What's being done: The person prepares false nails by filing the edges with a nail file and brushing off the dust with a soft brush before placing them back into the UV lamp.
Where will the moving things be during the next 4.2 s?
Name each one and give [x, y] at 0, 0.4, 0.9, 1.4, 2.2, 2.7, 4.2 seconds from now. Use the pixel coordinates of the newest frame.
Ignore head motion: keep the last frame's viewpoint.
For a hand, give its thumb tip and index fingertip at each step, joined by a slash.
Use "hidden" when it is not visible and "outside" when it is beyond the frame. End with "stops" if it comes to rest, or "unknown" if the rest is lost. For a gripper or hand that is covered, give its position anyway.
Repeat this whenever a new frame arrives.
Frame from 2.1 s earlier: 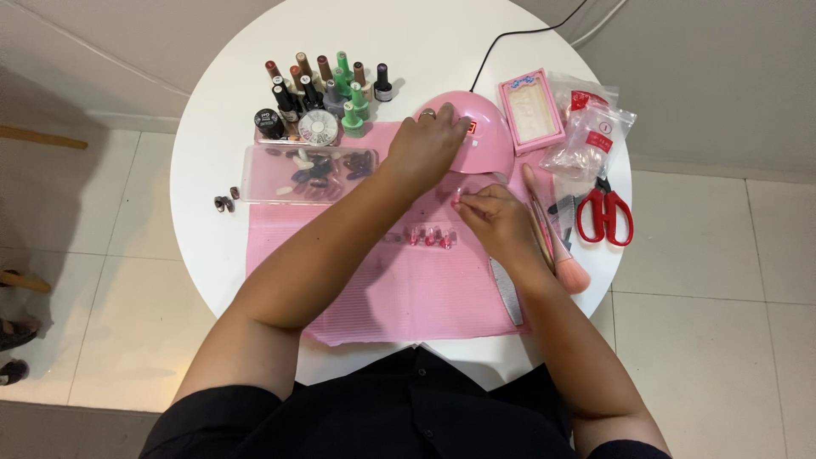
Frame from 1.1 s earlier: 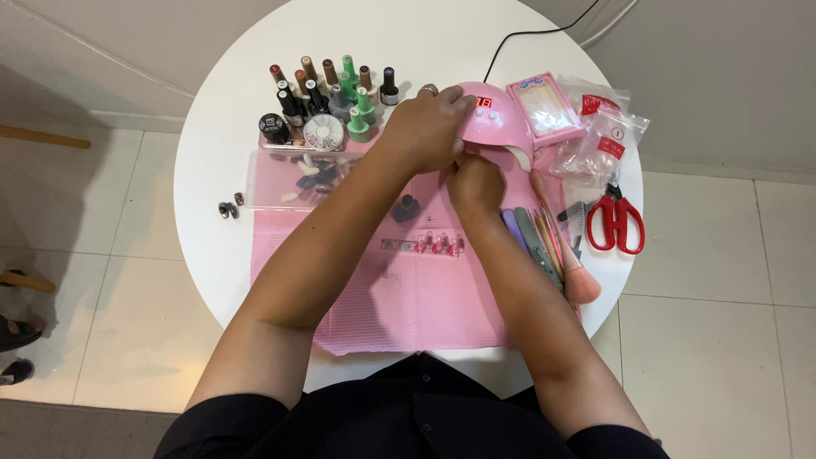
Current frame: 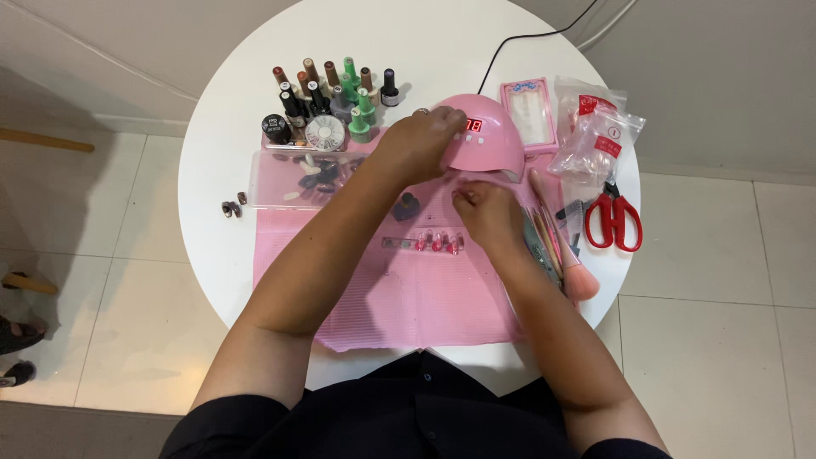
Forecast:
pink false nail on clear stand: [459, 191] [483, 210] [478, 224] [417, 255] [383, 247] [392, 241] [389, 244]
left hand: [436, 165]/[461, 128] [439, 173]/[467, 140] [440, 160]/[454, 129] [415, 271]/[420, 245] [385, 256]/[391, 242] [386, 249]/[393, 237] [390, 256]/[391, 236]
right hand: [458, 194]/[462, 189] [480, 218]/[482, 212] [470, 233]/[475, 227] [416, 260]/[416, 252] [466, 245]/[466, 234] [448, 257]/[451, 238] [423, 259]/[410, 219]

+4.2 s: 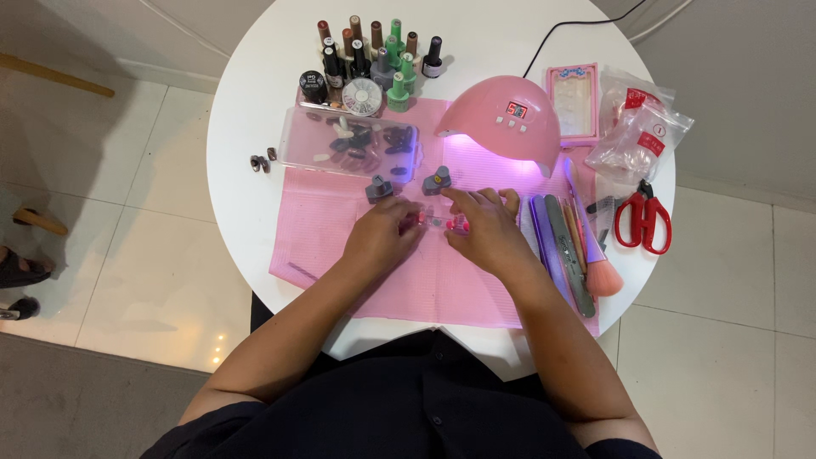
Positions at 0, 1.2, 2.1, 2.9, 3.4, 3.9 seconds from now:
grey nail file: [528, 247] hidden [534, 244] [555, 231] [489, 246] [509, 226]
pink decorated false nail: [451, 224] [455, 236] [457, 232] [469, 229] [460, 225] [451, 221]
left hand: [419, 230]/[422, 210] [421, 247]/[425, 232] [461, 246]/[463, 234] [473, 236]/[477, 224] [454, 224]/[458, 222] [451, 222]/[457, 224]
right hand: [451, 237]/[443, 195] [457, 241]/[457, 205] [522, 260]/[536, 252] [560, 241]/[555, 234] [466, 255]/[479, 210] [489, 230]/[508, 199]

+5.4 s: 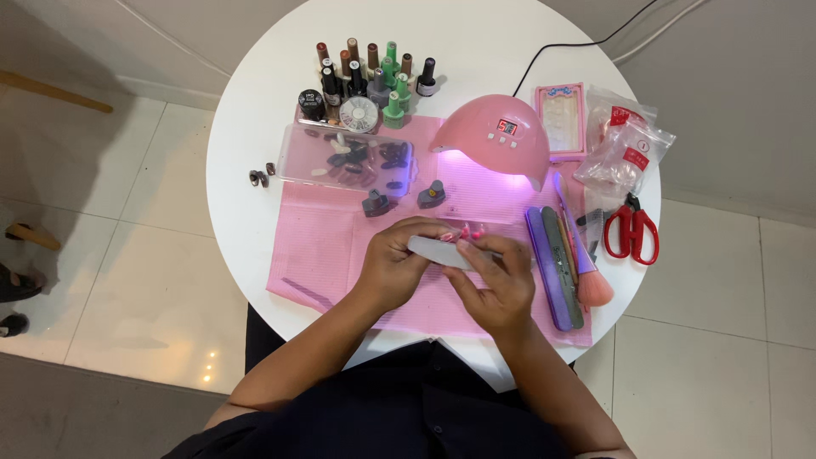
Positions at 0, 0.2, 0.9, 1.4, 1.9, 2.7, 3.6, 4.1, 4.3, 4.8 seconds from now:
grey nail file: [469, 260] [503, 237] [527, 228] [528, 221] [536, 221] [522, 221] [519, 223] [517, 223] [490, 233] [506, 226]
right hand: [450, 261]/[472, 241] [474, 242]/[492, 225] [489, 235]/[481, 236] [490, 234]/[474, 232] [498, 232]/[480, 233] [492, 241]/[467, 236] [489, 239]/[472, 235] [488, 236]/[478, 236] [467, 248]/[452, 251] [478, 240]/[462, 239]

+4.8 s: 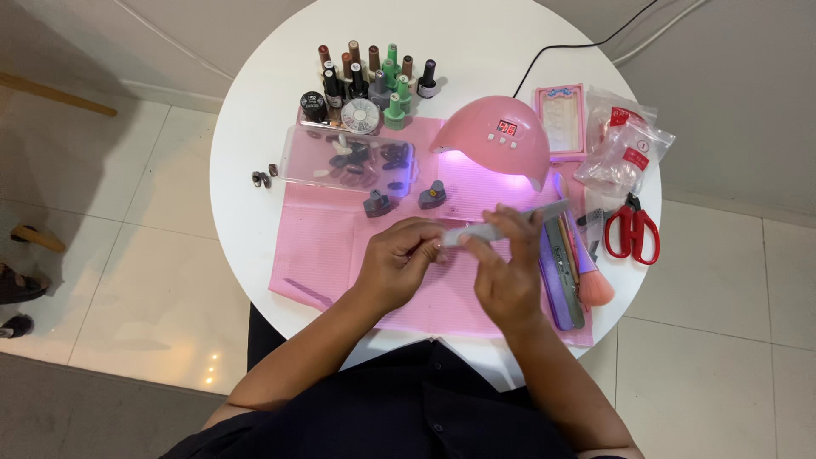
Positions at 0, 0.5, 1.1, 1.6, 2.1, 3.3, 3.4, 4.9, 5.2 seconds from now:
grey nail file: [505, 226] [524, 217] [518, 241] [494, 244] [501, 232] [492, 238] [511, 225] [499, 244] [503, 242]
right hand: [477, 240]/[462, 238] [500, 229]/[490, 219] [501, 247]/[502, 227] [465, 251]/[450, 247] [477, 242]/[467, 245] [465, 245]/[456, 250] [482, 235]/[472, 240] [465, 252]/[451, 254] [473, 249]/[456, 249]

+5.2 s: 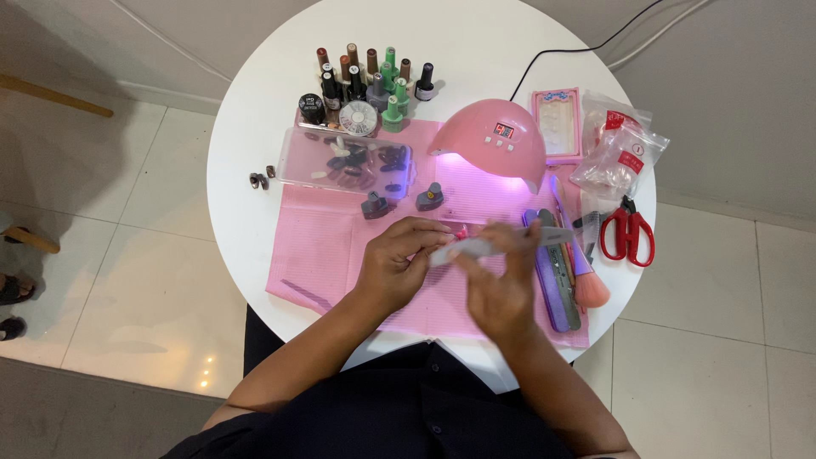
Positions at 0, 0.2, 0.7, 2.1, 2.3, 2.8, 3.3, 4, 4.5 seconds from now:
grey nail file: [501, 244] [501, 242] [511, 237] [495, 252] [505, 237] [513, 236] [514, 241] [518, 244] [539, 235]
right hand: [472, 251]/[455, 250] [466, 252]/[450, 252] [475, 246]/[460, 249] [469, 259]/[456, 263] [479, 246]/[468, 249] [486, 247]/[476, 249] [486, 251]/[476, 253] [481, 252]/[462, 253] [498, 246]/[488, 235]

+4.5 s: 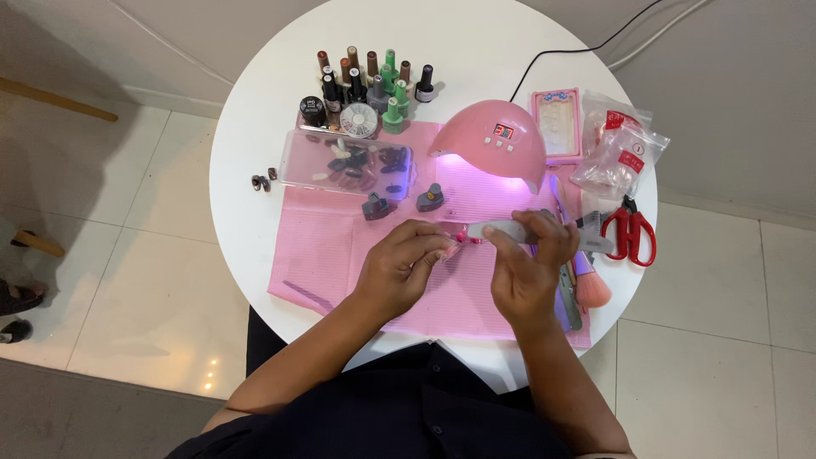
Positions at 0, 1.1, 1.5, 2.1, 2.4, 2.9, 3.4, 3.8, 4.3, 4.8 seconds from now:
grey nail file: [538, 235] [520, 245] [519, 239] [514, 242] [514, 238] [533, 235] [534, 232] [485, 266] [478, 260] [482, 266]
left hand: [443, 247]/[453, 246] [453, 252]/[448, 242] [449, 249]/[450, 246] [450, 251]/[447, 246] [446, 250]/[445, 245] [443, 246]/[448, 244] [446, 249]/[449, 247] [451, 251]/[448, 246] [459, 257]/[458, 251] [449, 253]/[448, 246]
right hand: [497, 245]/[487, 234] [491, 251]/[486, 247] [491, 244]/[477, 244] [485, 249]/[475, 250] [481, 246]/[469, 249] [492, 243]/[487, 235] [505, 238]/[493, 232] [467, 265]/[468, 246] [468, 262]/[470, 240] [458, 266]/[452, 266]

